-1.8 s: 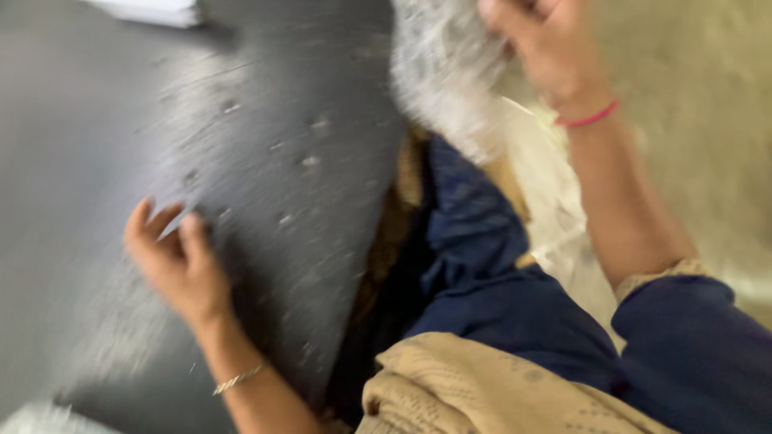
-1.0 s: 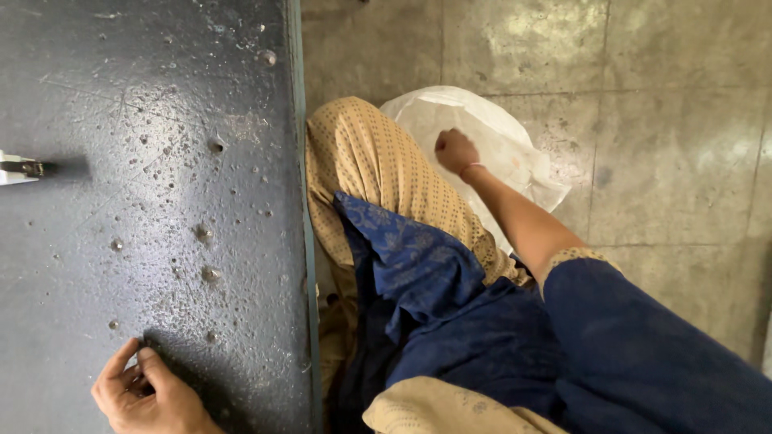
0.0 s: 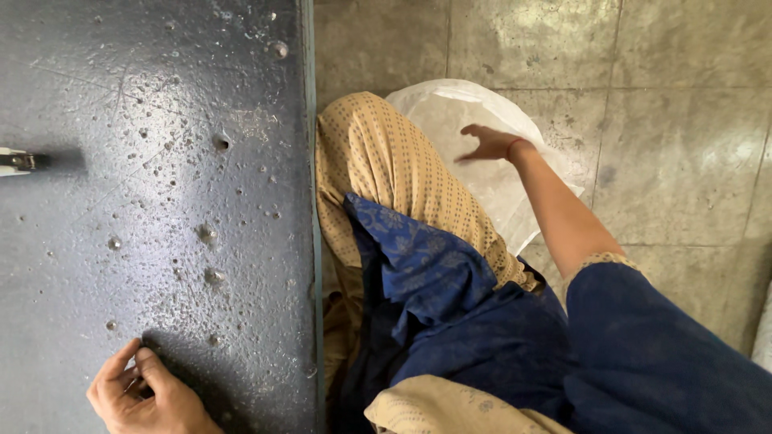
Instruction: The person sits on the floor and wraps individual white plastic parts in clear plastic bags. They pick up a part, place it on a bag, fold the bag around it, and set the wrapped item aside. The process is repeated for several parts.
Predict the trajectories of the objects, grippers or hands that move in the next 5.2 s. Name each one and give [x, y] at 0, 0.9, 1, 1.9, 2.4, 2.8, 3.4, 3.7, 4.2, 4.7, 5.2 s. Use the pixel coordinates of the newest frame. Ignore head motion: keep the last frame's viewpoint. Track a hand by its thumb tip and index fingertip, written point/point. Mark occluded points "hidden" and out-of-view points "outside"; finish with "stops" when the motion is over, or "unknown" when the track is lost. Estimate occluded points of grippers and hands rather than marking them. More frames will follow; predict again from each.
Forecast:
clear plastic bag: hidden [502, 146] [492, 143] [104, 391] [57, 400] [62, 406] [112, 415] [134, 431] [25, 384] [49, 312] [100, 405]
left hand: [145, 361]/[139, 353] [168, 375]/[161, 368] [165, 373]/[160, 365] outside/[53, 415] outside outside outside/[56, 428] outside [140, 337]/[145, 323] [163, 321]/[160, 312] outside
right hand: [457, 160]/[456, 127] [489, 124]/[494, 128] [494, 145]/[490, 141] [56, 381]/[96, 370] [29, 331]/[70, 336] [16, 320]/[28, 326] [105, 406]/[86, 412] [128, 410]/[134, 413] outside [29, 380]/outside [161, 405]/[58, 413]

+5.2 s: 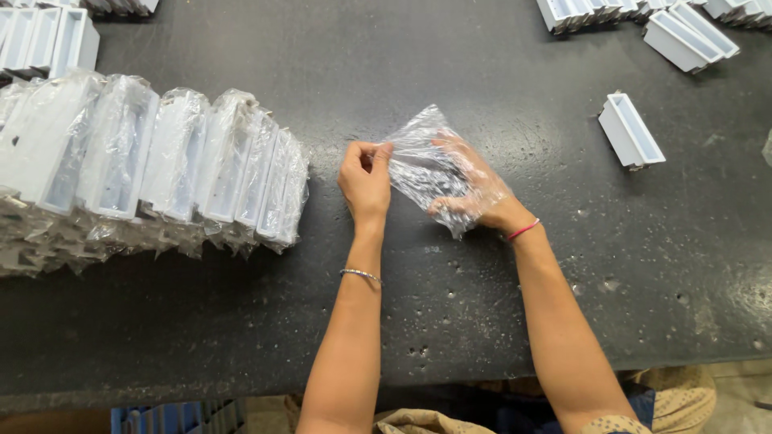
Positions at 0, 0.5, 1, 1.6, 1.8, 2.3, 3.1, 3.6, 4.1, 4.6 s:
clear plastic bag: [437, 169] [417, 144] [402, 142] [418, 176] [414, 176] [403, 166] [405, 155] [407, 156] [437, 225] [435, 193]
white plastic part: [631, 130] [631, 130] [631, 130] [610, 128] [564, 130] [487, 162] [408, 154] [393, 159] [435, 228] [437, 203]
left hand: [389, 143]/[381, 153] [365, 160]/[378, 136] [351, 166]/[356, 123] [491, 196]/[440, 139] [463, 211]/[445, 157] [446, 164]/[440, 140] [470, 158]/[458, 126] [483, 159]/[484, 118] [457, 197]/[417, 160] [443, 165]/[443, 157]
right hand: [431, 210]/[437, 144] [449, 171]/[456, 149] [501, 153]/[526, 116] [630, 133]/[627, 138] [607, 123]/[602, 137] [518, 144]/[518, 157] [473, 204]/[458, 186] [427, 198]/[428, 171] [476, 184]/[465, 188] [482, 140]/[462, 134]

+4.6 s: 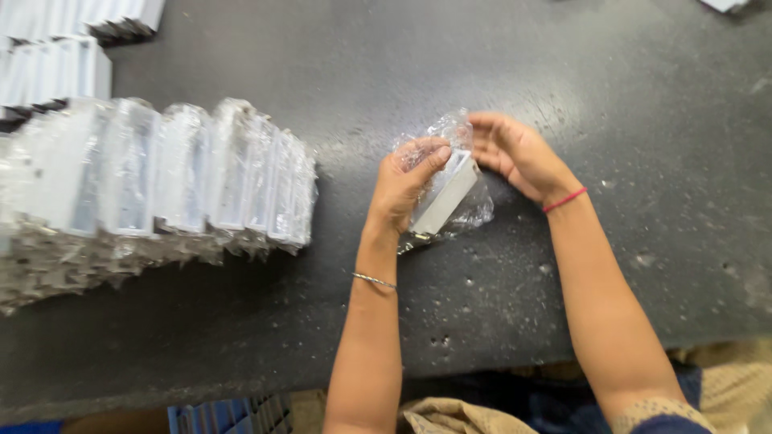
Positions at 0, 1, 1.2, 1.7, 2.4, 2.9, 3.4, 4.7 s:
clear plastic bag: [444, 183] [460, 201] [468, 168] [461, 163] [458, 150] [445, 177] [453, 168] [454, 143]
white plastic part: [444, 195] [482, 204] [495, 174] [475, 172] [477, 165] [444, 187] [453, 180] [444, 157]
left hand: [449, 154]/[449, 145] [420, 145]/[425, 135] [369, 122]/[375, 117] [438, 144]/[433, 143] [454, 156]/[444, 145] [442, 145]/[434, 138] [445, 152]/[444, 133] [444, 153]/[431, 132]
right hand: [489, 123]/[468, 118] [473, 166]/[459, 168] [503, 134]/[485, 136] [485, 134]/[472, 132] [494, 129]/[480, 123] [465, 150]/[450, 139] [477, 148]/[462, 134] [517, 103]/[510, 101]

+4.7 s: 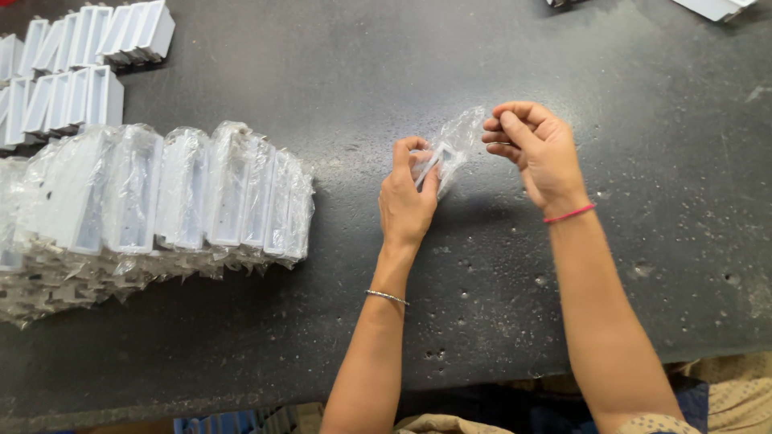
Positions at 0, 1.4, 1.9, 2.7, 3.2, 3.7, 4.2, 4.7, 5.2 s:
clear plastic bag: [446, 157] [453, 164] [455, 167] [450, 175] [440, 173] [439, 179] [449, 179] [450, 163] [453, 149]
white plastic part: [434, 171] [448, 171] [450, 173] [447, 178] [440, 177] [439, 181] [448, 182] [450, 163] [453, 149]
left hand: [436, 167]/[423, 147] [438, 177]/[454, 141] [447, 183]/[459, 153] [441, 180]/[444, 154] [451, 178]/[441, 166] [438, 179]/[428, 163] [443, 180]/[453, 156] [442, 168]/[434, 140] [453, 162]/[437, 137]
right hand: [506, 117]/[499, 115] [463, 150]/[452, 149] [486, 129]/[462, 149] [461, 159]/[455, 153] [455, 155]/[456, 147] [456, 159]/[452, 155] [463, 163]/[459, 156] [464, 155]/[456, 151] [461, 137]/[458, 135]

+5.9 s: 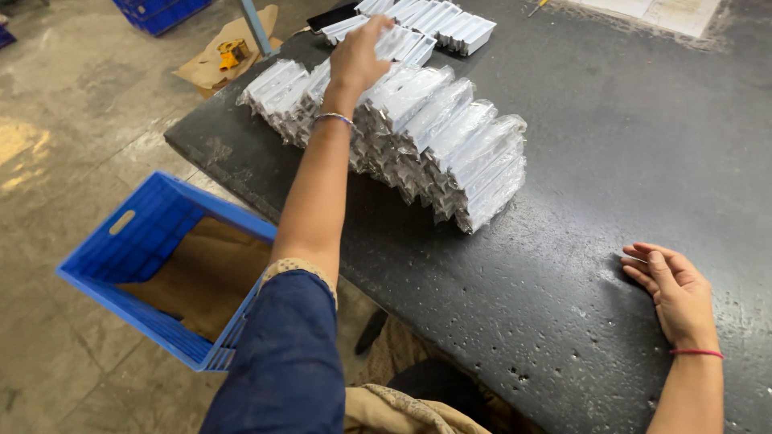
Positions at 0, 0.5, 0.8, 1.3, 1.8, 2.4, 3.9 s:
left hand: [386, 56]/[393, 22] [494, 20]/outside [660, 252]/[673, 202] [659, 241]/[644, 208] [666, 252]/[663, 234] [666, 254]/[667, 241] [658, 252]/[662, 241]
right hand: [657, 255]/[640, 247] [663, 253]/[644, 249] [645, 257]/[627, 251] outside outside outside outside

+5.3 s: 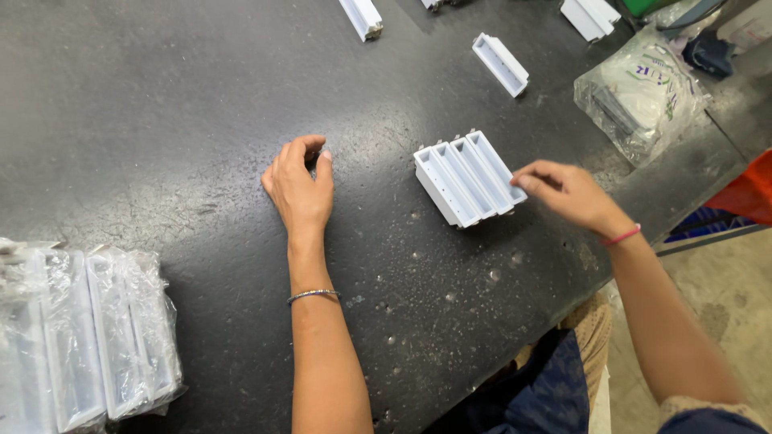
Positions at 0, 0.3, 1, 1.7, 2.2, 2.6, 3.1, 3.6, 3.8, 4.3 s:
white plastic part: [361, 17] [361, 17] [361, 17] [398, 14] [531, 155] stops
white plastic part: [499, 65] [500, 64] [515, 164] stops
bunch of two white plastic parts: outside outside outside outside outside outside outside outside outside [452, 21]
right hand: [522, 179]/[518, 176] [509, 91]/[514, 78] [533, 153]/[529, 146] [419, 39]/[415, 27] [563, 192]/[554, 182] [486, 75]/[483, 50] [419, 24]/outside [420, 24]/outside [422, 23]/outside [461, 63]/[461, 51]

